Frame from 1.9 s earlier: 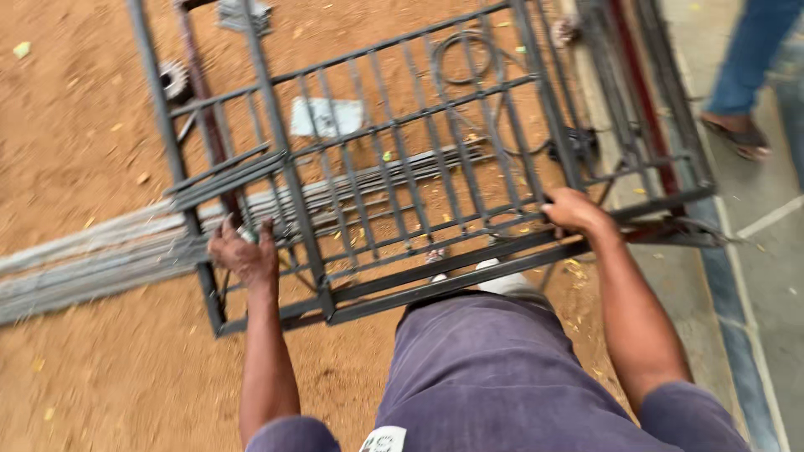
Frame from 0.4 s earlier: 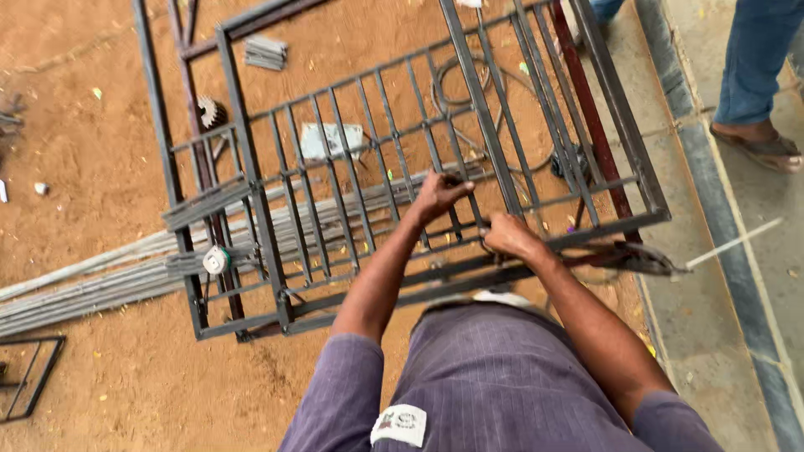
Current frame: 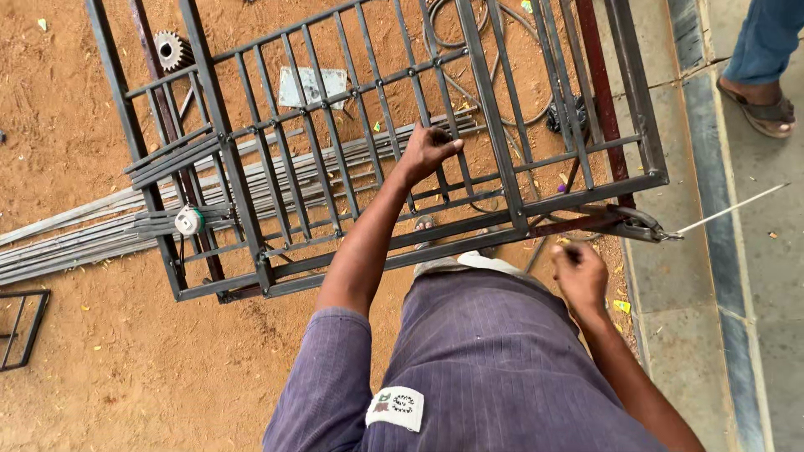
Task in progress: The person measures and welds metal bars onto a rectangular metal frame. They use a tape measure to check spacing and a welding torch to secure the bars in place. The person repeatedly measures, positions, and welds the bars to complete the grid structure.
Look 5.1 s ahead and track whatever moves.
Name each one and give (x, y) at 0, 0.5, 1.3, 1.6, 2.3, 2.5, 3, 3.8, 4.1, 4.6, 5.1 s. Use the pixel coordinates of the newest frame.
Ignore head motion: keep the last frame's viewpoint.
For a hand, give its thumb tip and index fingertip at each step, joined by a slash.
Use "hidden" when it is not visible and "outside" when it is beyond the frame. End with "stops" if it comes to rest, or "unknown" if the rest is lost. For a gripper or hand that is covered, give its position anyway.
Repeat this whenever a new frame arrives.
welding electrode holder with rod: (632, 225) (636, 220) (521, 322) (511, 322) (503, 305) (501, 303) (501, 306) (506, 301) (509, 304) (539, 308) (604, 280)
short dark metal rod: (441, 176) (442, 178) (453, 176) (453, 179) (451, 181) (450, 180) (451, 180) (454, 180) (455, 182) (447, 177) (423, 172)
left hand: (463, 143)/(452, 150) (459, 141)/(451, 144) (469, 141)/(462, 142) (468, 143)/(461, 143) (466, 147)/(460, 146) (465, 146)/(458, 146) (466, 146)/(458, 145) (468, 144)/(462, 133) (466, 144)/(461, 137) (461, 142)/(452, 139) (437, 137)/(433, 138)
right hand: (557, 249)/(559, 245) (598, 223)/(621, 221) (487, 328)/(554, 312) (477, 329)/(543, 321) (473, 316)/(529, 293) (473, 314)/(528, 291) (472, 315)/(525, 291) (475, 314)/(532, 291) (477, 315)/(534, 292) (504, 304)/(554, 300) (581, 264)/(601, 267)

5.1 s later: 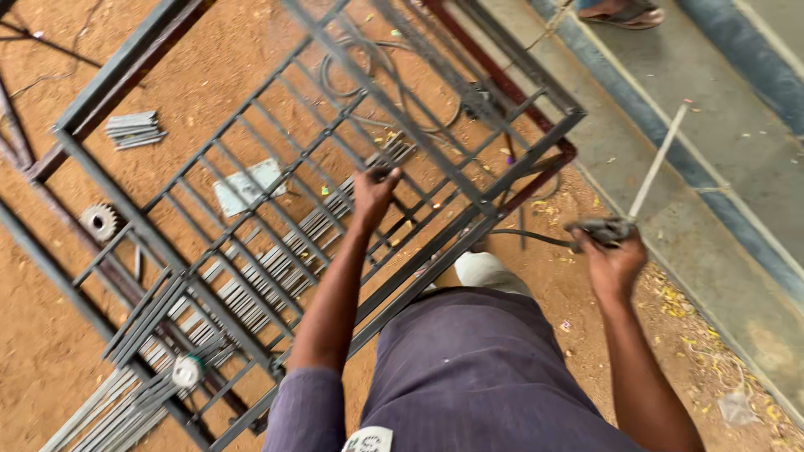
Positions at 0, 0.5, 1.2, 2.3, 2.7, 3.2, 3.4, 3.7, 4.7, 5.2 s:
welding electrode holder with rod: (607, 232) (602, 155) (507, 239) stops
short dark metal rod: (400, 205) (394, 205) (401, 185) (432, 351) (440, 397) (467, 444) hidden hidden hidden hidden
left hand: (399, 169)/(395, 171) (395, 172)/(389, 174) (405, 154)/(393, 156) (398, 380)/(398, 382) (422, 400)/(422, 401) (431, 435)/(434, 437) outside (401, 430)/(402, 431) (400, 381)/(398, 382) (298, 336)/(240, 321)
right hand: (581, 227)/(599, 221) (552, 175)/(572, 174) (541, 205)/(551, 186) (469, 257)/(471, 241) (440, 280)/(442, 264) (417, 305)/(415, 290) (439, 310)/(438, 295) (472, 299)/(474, 289) (495, 271)/(488, 264) (442, 193)/(418, 198)

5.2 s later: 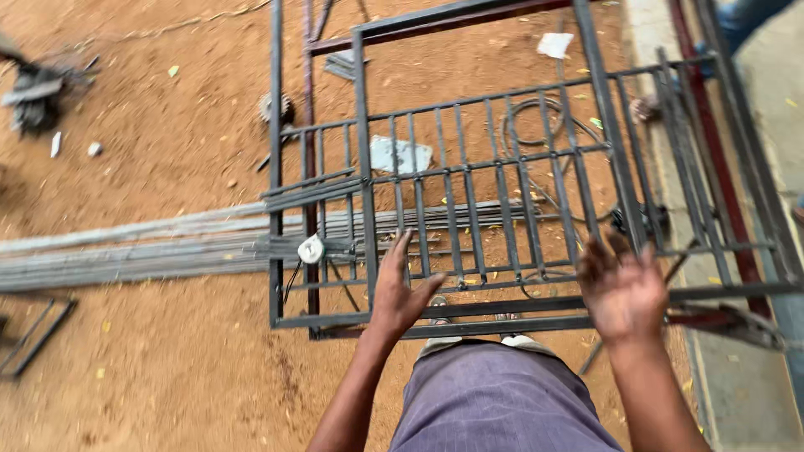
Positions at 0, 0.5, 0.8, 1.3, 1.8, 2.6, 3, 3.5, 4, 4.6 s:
smaller rectangular metal frame with grid bars: (487, 156) (487, 156) (495, 147) (505, 149) (517, 144) (490, 150) (496, 135) (460, 39) (583, 39) (488, 122)
left hand: (445, 283)/(411, 240) (465, 190)/(434, 172) (375, 231)/(364, 227) (368, 240)/(353, 234) (358, 249)/(337, 239) (393, 248)/(372, 251) (388, 239)/(376, 244) (289, 126)/(298, 151) (468, 288)/(461, 247) (450, 299)/(441, 288)
right hand: (639, 257)/(609, 247) (578, 252)/(587, 237) (659, 285)/(676, 274) (536, 313)/(543, 302) (531, 327)/(535, 305) (538, 324)/(535, 310) (520, 309)/(514, 306) (485, 291)/(498, 289) (570, 229)/(573, 238) (520, 267)/(514, 270)

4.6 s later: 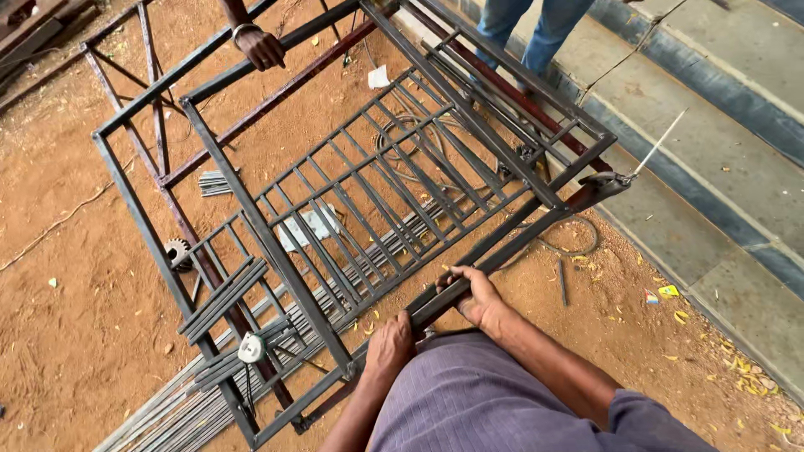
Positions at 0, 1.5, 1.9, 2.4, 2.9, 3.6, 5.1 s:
smaller rectangular metal frame with grid bars: (367, 166) (371, 190) (378, 178) (378, 176) (370, 177) (354, 182) (305, 219)
left hand: (414, 333)/(401, 328) (424, 350)/(415, 334) (418, 342)/(416, 339) (430, 343)/(411, 339) (426, 346)/(410, 337) (424, 344)/(402, 345) (405, 341)/(395, 343)
right hand: (456, 270)/(453, 275) (509, 296)/(486, 269) (517, 274)/(505, 274) (502, 286)/(503, 276) (498, 287)/(498, 274) (492, 286)/(489, 272) (475, 308)/(462, 289)

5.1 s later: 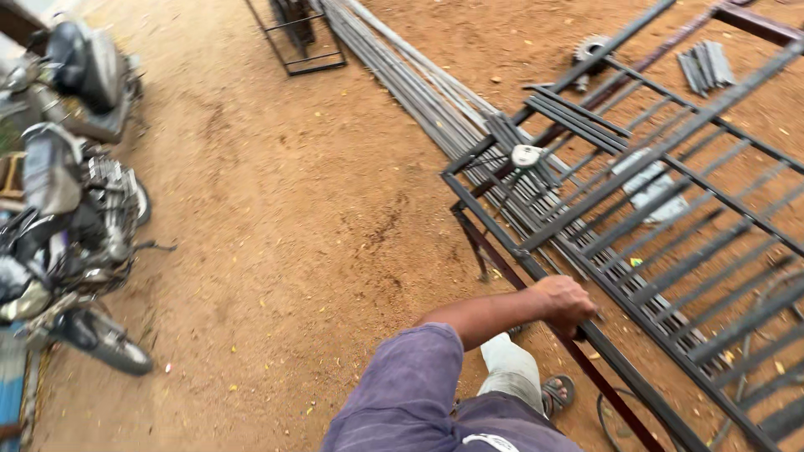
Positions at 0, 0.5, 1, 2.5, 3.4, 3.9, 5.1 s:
smaller rectangular metal frame with grid bars: (741, 207) (704, 184) (666, 209) (762, 274) outside stops
long grey metal bar: hidden hidden hidden hidden outside outside (671, 401)
left hand: (575, 331)/(569, 319) (590, 328)/(576, 314) (594, 329)/(577, 309) (543, 364)/(548, 345) (582, 357)/(584, 334) (668, 386)/(709, 353) (611, 335)/(630, 333)

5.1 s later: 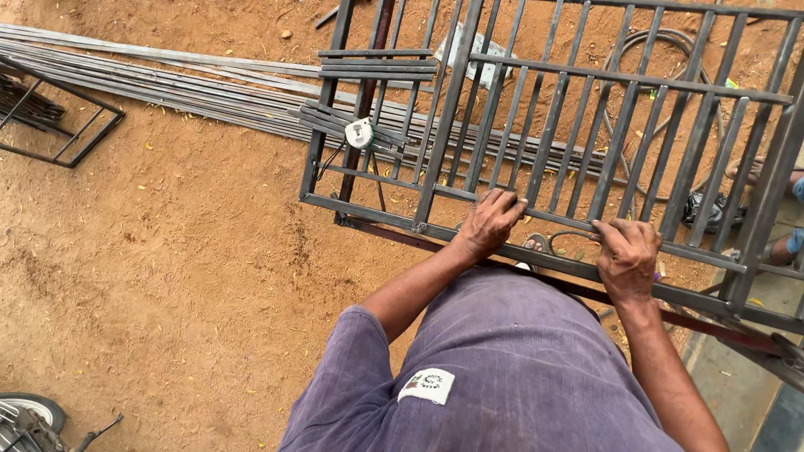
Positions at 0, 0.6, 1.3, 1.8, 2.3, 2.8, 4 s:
long grey metal bar: (584, 227) (554, 217) (568, 225) (575, 225) (581, 225) (587, 229) (651, 219)
left hand: (513, 215)/(524, 202) (482, 213)/(491, 200) (475, 211)/(479, 203) (474, 212)/(477, 204) (468, 212)/(472, 204) (463, 213)/(466, 207) (604, 259)/(628, 255)
right hand: (604, 233)/(596, 226) (575, 227)/(576, 215) (630, 238)/(624, 229) (620, 238)/(625, 228) (636, 240)/(630, 230) (635, 243)/(628, 234) (650, 336)/(661, 318)

